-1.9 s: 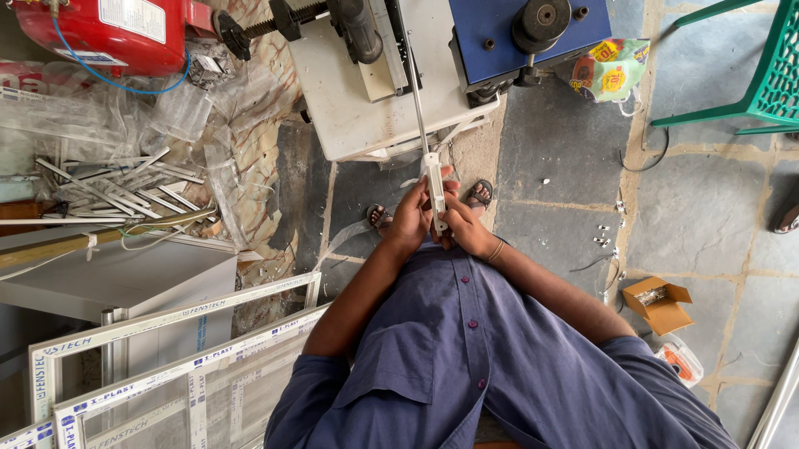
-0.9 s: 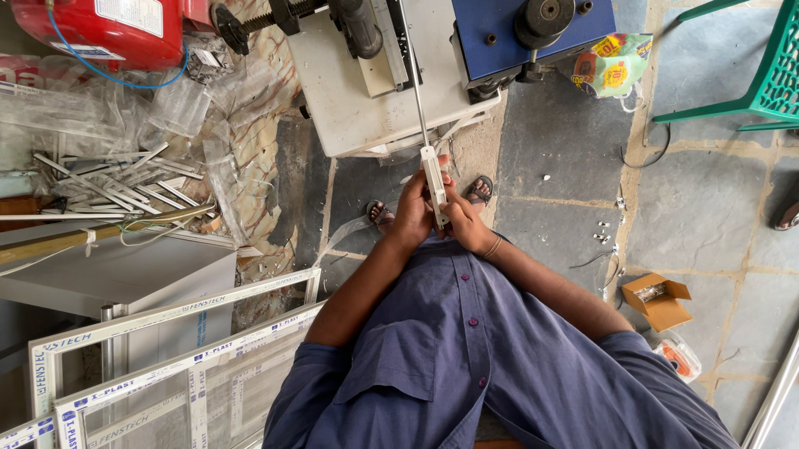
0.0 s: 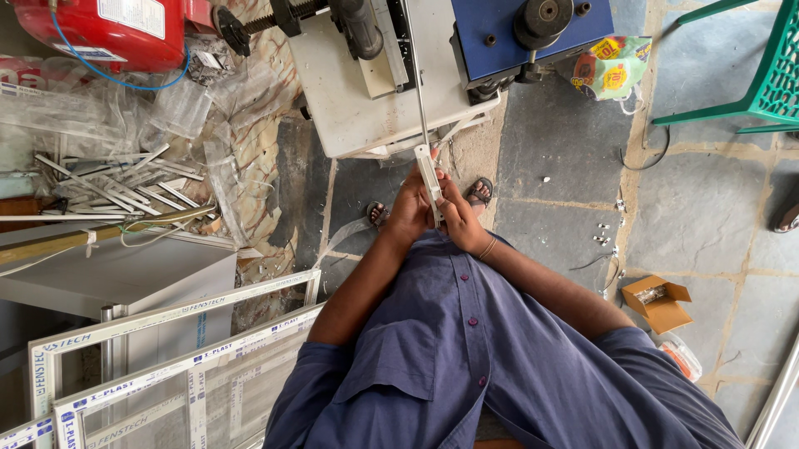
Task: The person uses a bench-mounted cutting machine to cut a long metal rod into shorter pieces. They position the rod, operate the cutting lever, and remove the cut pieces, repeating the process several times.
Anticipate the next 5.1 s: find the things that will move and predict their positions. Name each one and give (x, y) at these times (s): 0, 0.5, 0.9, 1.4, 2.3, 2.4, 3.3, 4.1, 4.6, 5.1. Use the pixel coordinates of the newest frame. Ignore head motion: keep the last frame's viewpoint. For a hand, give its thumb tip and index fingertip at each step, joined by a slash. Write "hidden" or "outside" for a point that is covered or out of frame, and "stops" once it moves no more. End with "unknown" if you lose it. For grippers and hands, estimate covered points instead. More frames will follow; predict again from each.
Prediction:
white window latch: (429, 182) (427, 177) (427, 177) (427, 171) (427, 170) (429, 170) (429, 165) (434, 154) (424, 136) (426, 136)
left hand: (428, 171)/(439, 146) (409, 141)/(435, 138) (409, 146)/(435, 146) (408, 152)/(438, 155) (406, 147)/(438, 156) (409, 151)/(439, 155) (410, 149)/(439, 155) (417, 152)/(451, 150) (422, 146)/(437, 130) (417, 145)/(441, 139)
right hand: (440, 200)/(432, 193) (432, 200)/(441, 180) (432, 209)/(439, 200) (436, 198)/(437, 189) (434, 191)/(438, 187) (436, 191)/(438, 186) (438, 183)/(435, 177) (441, 172)/(438, 172) (436, 155)/(429, 156) (432, 156)/(427, 159)

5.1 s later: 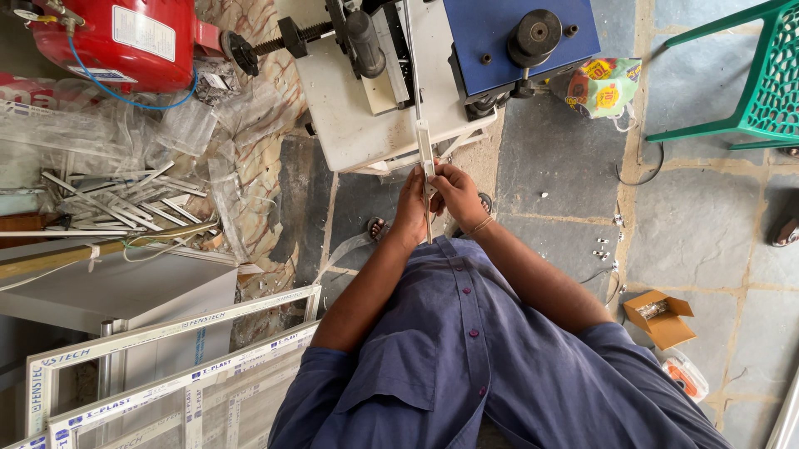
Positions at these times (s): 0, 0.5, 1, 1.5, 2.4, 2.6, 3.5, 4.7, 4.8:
long thin metal rod: (418, 102) (417, 103) (403, 111) (306, 125) (352, 190) (352, 181) (361, 170) (356, 128) (357, 129)
white window latch: (426, 155) (429, 149) (442, 126) (430, 80) stops
teal router head with black handle: (360, 25) (360, 25) (360, 25) (360, 25) (360, 25) (360, 25) (360, 25) (391, 26) (393, 24)
left hand: (417, 163)/(440, 158) (417, 185)/(425, 182) (395, 208)/(406, 220) (335, 241)/(350, 252) (354, 305)/(365, 328) (359, 290)/(372, 314) (384, 220)/(393, 214) (393, 204)/(404, 212) (389, 208)/(402, 216)
right hand: (431, 174)/(426, 178) (435, 171)/(433, 169) (449, 146)/(445, 146) (429, 106)/(436, 102) (444, 105)/(447, 90) (447, 111)/(455, 87) (449, 189)/(443, 180) (389, 90)/(412, 107) (389, 96)/(411, 112)

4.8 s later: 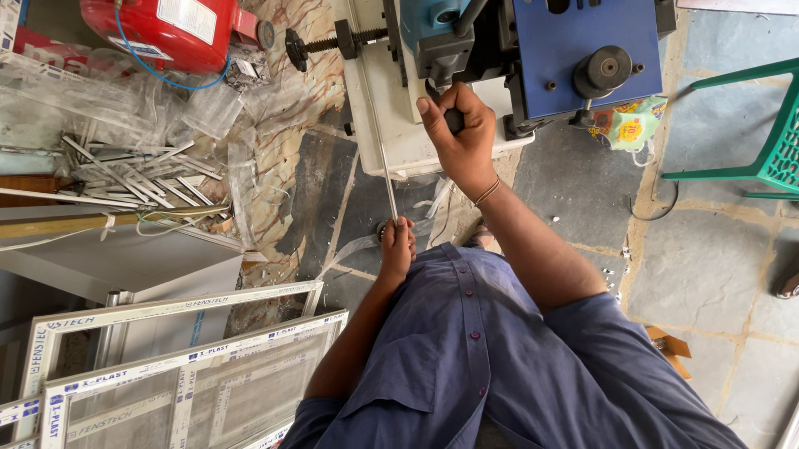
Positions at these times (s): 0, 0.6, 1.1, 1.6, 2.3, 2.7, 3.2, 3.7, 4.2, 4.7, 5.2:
long thin metal rod: (380, 131) (381, 133) (382, 129) (382, 127) (380, 125) (381, 121) (382, 128) (375, 131) (373, 141) (394, 194) (394, 194)
teal router head with black handle: (442, 35) (424, 20) (418, 14) (433, 23) (441, 34) outside outside outside (393, 18) (392, 7) (352, 4)
left hand: (401, 213)/(412, 223) (403, 216)/(414, 230) (407, 209)/(415, 221) (414, 214)/(419, 223) (401, 203)/(398, 193) (402, 188)/(380, 171) (398, 185)/(361, 161) (392, 187)/(354, 166) (388, 188)/(349, 169) (361, 170)/(335, 155) (424, 106)/(406, 96)
right hand: (421, 104)/(440, 122) (404, 65)/(424, 88) (389, 20)/(412, 38) (413, 100)/(434, 110) (425, 115)/(444, 130) (424, 34)/(442, 48) (399, 41)/(417, 51) (386, 74)/(409, 84) (388, 131)/(410, 137) (389, 132)/(411, 125) (488, 210)/(485, 198)

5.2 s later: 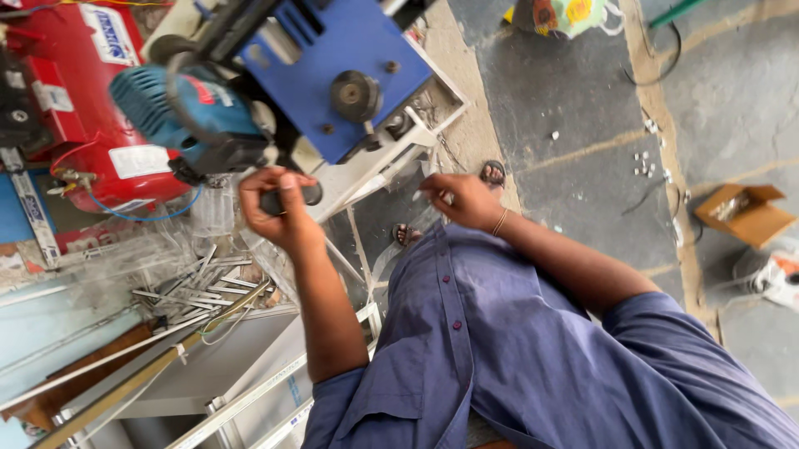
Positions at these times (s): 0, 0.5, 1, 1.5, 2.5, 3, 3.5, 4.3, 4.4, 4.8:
long thin metal rod: (331, 247) (331, 247) hidden hidden hidden hidden (311, 173) (377, 263) (398, 276) (525, 214)
teal router head with black handle: (197, 120) (168, 99) (118, 82) (137, 116) (214, 116) (155, 56) (185, 77) stops
left hand: (287, 171)/(274, 168) (230, 159)/(242, 185) (182, 151)/(193, 172) (207, 188)/(218, 208) (303, 165)/(314, 180) (298, 126)/(250, 120) (367, 237)/(380, 243) (401, 336)/(402, 337) (396, 317)/(400, 324) (479, 209)/(474, 190)
right hand: (430, 196)/(421, 187) (529, 189)/(528, 185) (526, 155)/(526, 150) (543, 178)/(543, 174) (522, 161)/(522, 159) (493, 179)/(492, 173) (418, 204)/(412, 193) (349, 256)/(342, 248) (385, 265)/(378, 258) (531, 222)/(530, 210)

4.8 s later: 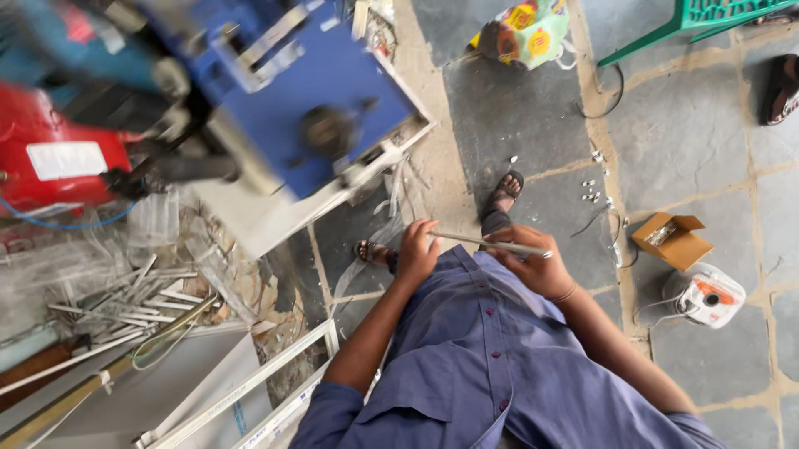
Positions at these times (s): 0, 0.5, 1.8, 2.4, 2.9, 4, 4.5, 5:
long thin metal rod: (487, 243) (578, 125) outside outside outside outside outside outside
long black lever with grip: hidden hidden outside outside outside hidden hidden (117, 82)
left hand: (442, 235)/(438, 216) (573, 134)/(575, 97) outside outside outside outside outside outside
right hand: (495, 254)/(493, 242) (557, 136)/(555, 129) outside outside outside unknown

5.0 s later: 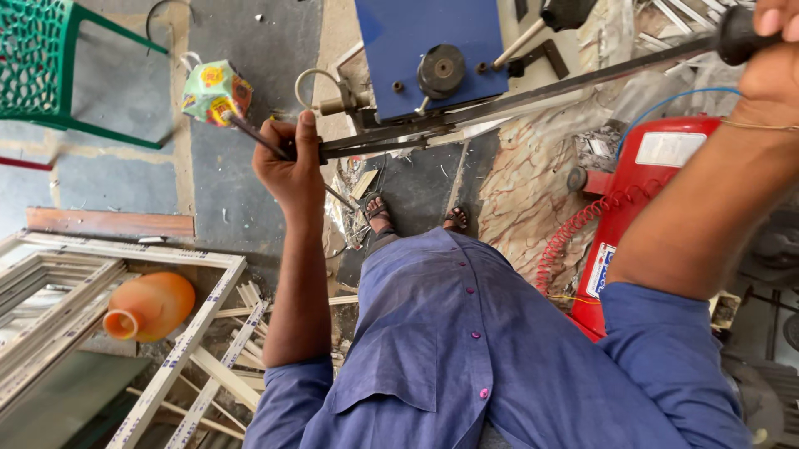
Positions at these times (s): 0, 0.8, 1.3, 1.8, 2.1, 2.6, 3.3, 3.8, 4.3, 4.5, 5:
long thin metal rod: (293, 162) (366, 110) (472, 36) (531, 23) (509, 32) (389, 328) (540, 268) (596, 258) (578, 314) (600, 381) (637, 353)
long black lever with grip: (562, 87) hidden hidden hidden (631, 91) (697, 82) (697, 82) hidden hidden hidden hidden

